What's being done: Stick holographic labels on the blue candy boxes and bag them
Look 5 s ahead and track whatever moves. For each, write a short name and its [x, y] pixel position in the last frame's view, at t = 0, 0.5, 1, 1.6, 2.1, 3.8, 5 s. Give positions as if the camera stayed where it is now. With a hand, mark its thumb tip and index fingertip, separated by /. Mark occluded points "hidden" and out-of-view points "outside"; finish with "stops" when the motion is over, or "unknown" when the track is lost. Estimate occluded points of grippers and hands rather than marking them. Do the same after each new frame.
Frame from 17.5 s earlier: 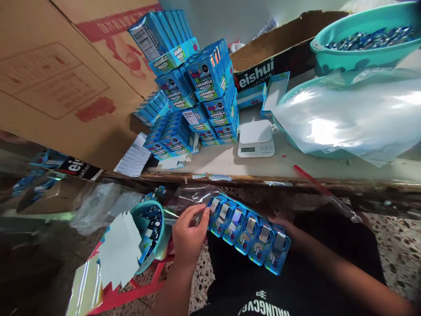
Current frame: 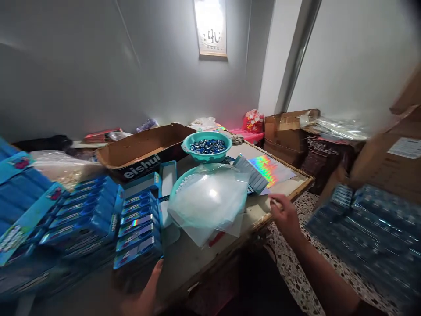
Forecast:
holographic label sheet: [251, 175] [212, 189] [120, 224] [212, 198] [144, 269] hidden [229, 184]
left hand: [160, 257]/[137, 252] outside [180, 275]/[180, 264] [216, 263]/[209, 241] [202, 267]/[194, 242] outside [96, 309]/[102, 309]

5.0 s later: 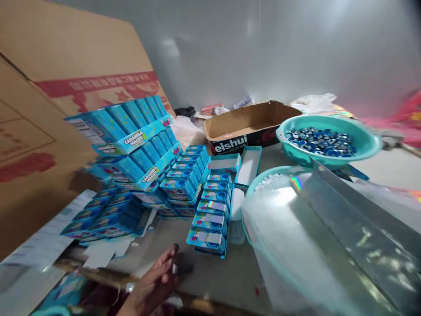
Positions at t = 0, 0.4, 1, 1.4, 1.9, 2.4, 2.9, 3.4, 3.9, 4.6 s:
small holographic label: [174, 268] [167, 268] [169, 268] [159, 260] [193, 253] [207, 188] [221, 183] [226, 192] [222, 194] hidden
left hand: [173, 254]/[177, 251] [155, 261]/[167, 245] [159, 271]/[167, 264] [136, 258]/[167, 232] [160, 236]/[202, 201] [204, 201]/[213, 189] [216, 183]/[214, 194] [222, 188]/[217, 179] [213, 188]/[215, 178] [214, 217]/[220, 213]

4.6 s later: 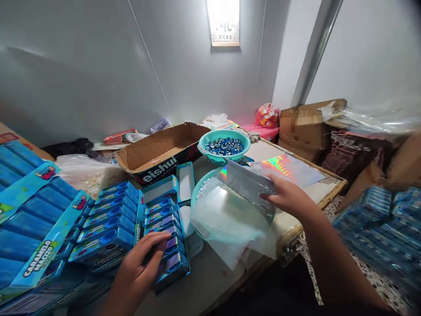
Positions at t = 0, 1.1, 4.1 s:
holographic label sheet: [251, 188] [148, 261] [247, 190]
left hand: [167, 246]/[171, 239] [183, 257]/[187, 244] [138, 267]/[102, 272]
right hand: [262, 195]/[259, 178] [193, 256]/[193, 269] [261, 188]/[261, 184]

